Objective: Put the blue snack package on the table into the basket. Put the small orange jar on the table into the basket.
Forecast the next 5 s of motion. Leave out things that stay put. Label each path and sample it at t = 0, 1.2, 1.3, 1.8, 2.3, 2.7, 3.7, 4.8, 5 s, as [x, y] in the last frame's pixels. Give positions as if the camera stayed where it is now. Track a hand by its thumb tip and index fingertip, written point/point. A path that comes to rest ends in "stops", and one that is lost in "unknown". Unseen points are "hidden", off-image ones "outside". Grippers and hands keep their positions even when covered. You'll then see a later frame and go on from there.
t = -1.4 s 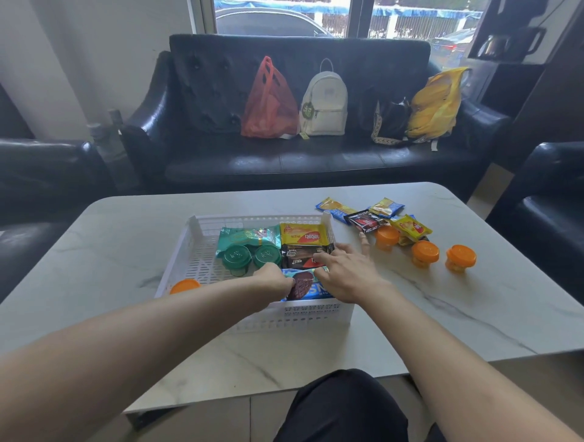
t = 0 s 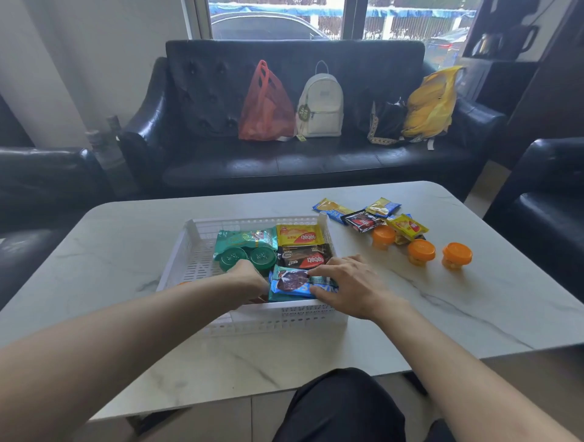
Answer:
blue and teal cookie package: [297, 283] [312, 289] stops
small orange jar: [383, 237] [383, 237] [383, 237] [383, 237] [390, 231] [392, 245] [377, 237] [236, 221] [211, 233]
small orange jar: [421, 252] [421, 252] [421, 252] [421, 252] [422, 249] [419, 253] [403, 242] [269, 225] [244, 233]
left hand: [263, 291]/[261, 288] [362, 256]/[355, 237] [376, 256]/[369, 238] [397, 252]/[389, 243] [390, 246]/[389, 232] [389, 248]/[391, 239] [384, 249]/[380, 219] [246, 231]/[236, 207] [222, 240]/[211, 216]
right hand: [310, 284]/[308, 270] [376, 251]/[376, 236] [394, 252]/[393, 242] [426, 259]/[428, 251] [413, 253]/[431, 238] [410, 255]/[427, 246] [394, 243]/[412, 233] [256, 228]/[276, 215] [231, 235]/[252, 223]

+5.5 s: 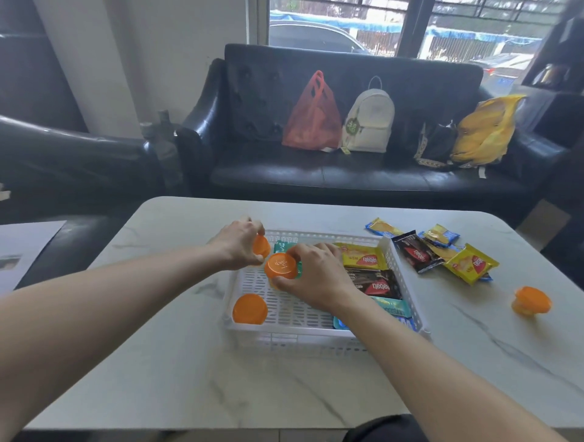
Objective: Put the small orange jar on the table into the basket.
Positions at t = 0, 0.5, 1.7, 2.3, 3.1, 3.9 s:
small orange jar: [281, 268] [272, 272] [254, 264] stops
small orange jar: [250, 310] [250, 310] [250, 310] [250, 310] [245, 307] [250, 288]
left hand: [269, 261]/[264, 232] [274, 258]/[267, 232] [252, 248]/[255, 235] [265, 240]/[269, 234] [257, 246]/[264, 242] [258, 264]/[262, 251]
right hand: [272, 272]/[288, 255] [263, 277]/[276, 255] [242, 266]/[263, 251] [268, 279]/[274, 285] [260, 298]/[267, 298] [268, 273]/[273, 273]

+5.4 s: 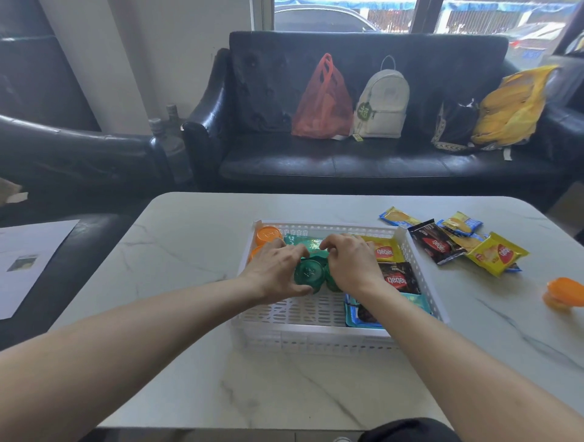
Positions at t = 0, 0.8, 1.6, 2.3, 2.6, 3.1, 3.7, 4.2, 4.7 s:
small orange jar: [564, 293] [564, 293] [564, 293] [568, 291] [557, 289] [552, 285] [481, 252] [419, 245] [351, 261]
left hand: [314, 288]/[306, 258] [313, 279]/[308, 252] [463, 267]/[453, 252] [510, 289]/[499, 277] [498, 283]/[490, 272] [490, 277]/[480, 266] [464, 253]/[456, 245] [405, 240]/[401, 232] [336, 251]/[339, 251]
right hand: [333, 247]/[322, 243] [330, 274]/[338, 261] [476, 268]/[480, 261] [558, 292]/[582, 275] [557, 294]/[564, 286] [545, 290]/[562, 273] [472, 257]/[486, 233] [405, 251]/[421, 224] [341, 270]/[353, 242]

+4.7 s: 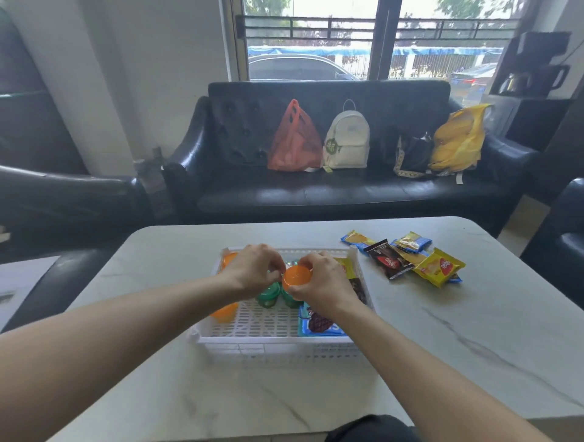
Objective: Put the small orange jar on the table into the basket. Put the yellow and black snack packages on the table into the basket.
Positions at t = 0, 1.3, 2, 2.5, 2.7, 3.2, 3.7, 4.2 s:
small orange jar: [297, 278] [237, 325] [217, 326] [218, 326] [220, 334] stops
small orange jar: [224, 312] [222, 303] [224, 301] [227, 300] hidden hidden hidden hidden
left hand: [282, 270]/[287, 270] [222, 311]/[226, 294] [224, 303]/[230, 296] [229, 297]/[234, 295] [251, 284]/[254, 281] [318, 270]/[319, 267] [383, 267]/[386, 266] [394, 274]/[396, 262]
right hand: [287, 286]/[299, 261] [246, 321]/[253, 317] [215, 331]/[237, 323] [231, 314]/[242, 322] [254, 286]/[261, 287] [341, 263]/[345, 263] [411, 266]/[413, 268] [442, 274]/[449, 274]

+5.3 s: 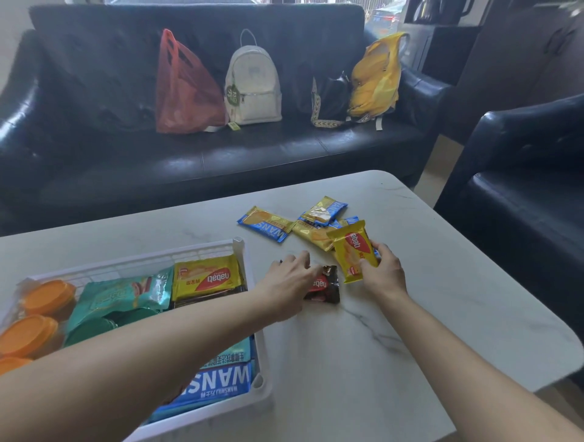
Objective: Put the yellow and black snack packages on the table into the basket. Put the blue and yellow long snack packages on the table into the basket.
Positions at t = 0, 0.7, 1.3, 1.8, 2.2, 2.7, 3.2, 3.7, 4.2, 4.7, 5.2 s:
black Nabati snack package: [318, 283] [317, 278] [254, 259] [207, 305] [212, 311] stops
yellow Nabati snack package: [354, 251] [358, 271] [355, 285] [339, 277] [269, 254] [232, 253] [199, 268] [200, 268] stops
left hand: [295, 293]/[313, 269] [310, 295]/[309, 261] [248, 285]/[247, 239] [202, 329]/[210, 284] [201, 334]/[211, 294] [203, 322]/[206, 293] [149, 277]/[169, 260] [169, 287]/[185, 269] [146, 313]/[122, 346] [158, 377]/[122, 411] [207, 297]/[194, 304]
right hand: [363, 260]/[366, 243] [350, 282]/[371, 261] [347, 300]/[362, 273] [332, 304]/[342, 263] [257, 282]/[263, 240] [222, 279]/[228, 241] [191, 287]/[192, 262] [205, 271]/[196, 273] [200, 291]/[195, 278] [213, 299]/[208, 285] [269, 277]/[264, 263]

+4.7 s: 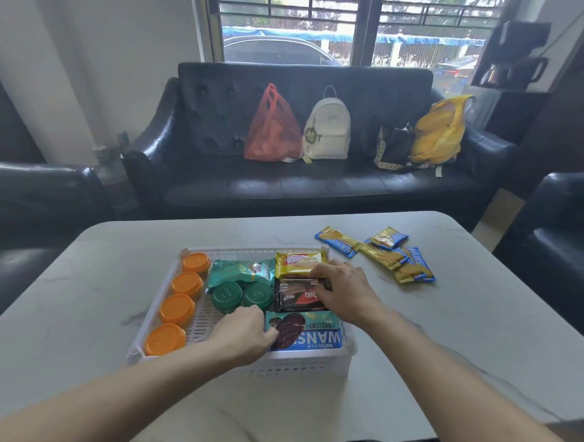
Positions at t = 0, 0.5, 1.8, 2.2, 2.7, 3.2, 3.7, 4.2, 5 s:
bunch of long blue and yellow snack packages: [381, 252] [381, 252] [385, 245] [387, 252] [395, 282] [403, 314] [401, 314] stops
left hand: [273, 328]/[255, 341] [319, 275]/[308, 279] [381, 248]/[379, 239] [378, 257]/[378, 250] [390, 293]/[390, 283] [407, 328]/[400, 321] [377, 311]/[363, 307] [382, 311]/[371, 306] [408, 308]/[400, 307]
right hand: [314, 282]/[309, 272] [355, 275]/[350, 265] [388, 252]/[408, 248] [398, 260]/[410, 256] [411, 289]/[432, 289] [415, 320]/[439, 315] [414, 312]/[447, 320] [399, 314]/[418, 303] [407, 308]/[399, 301]

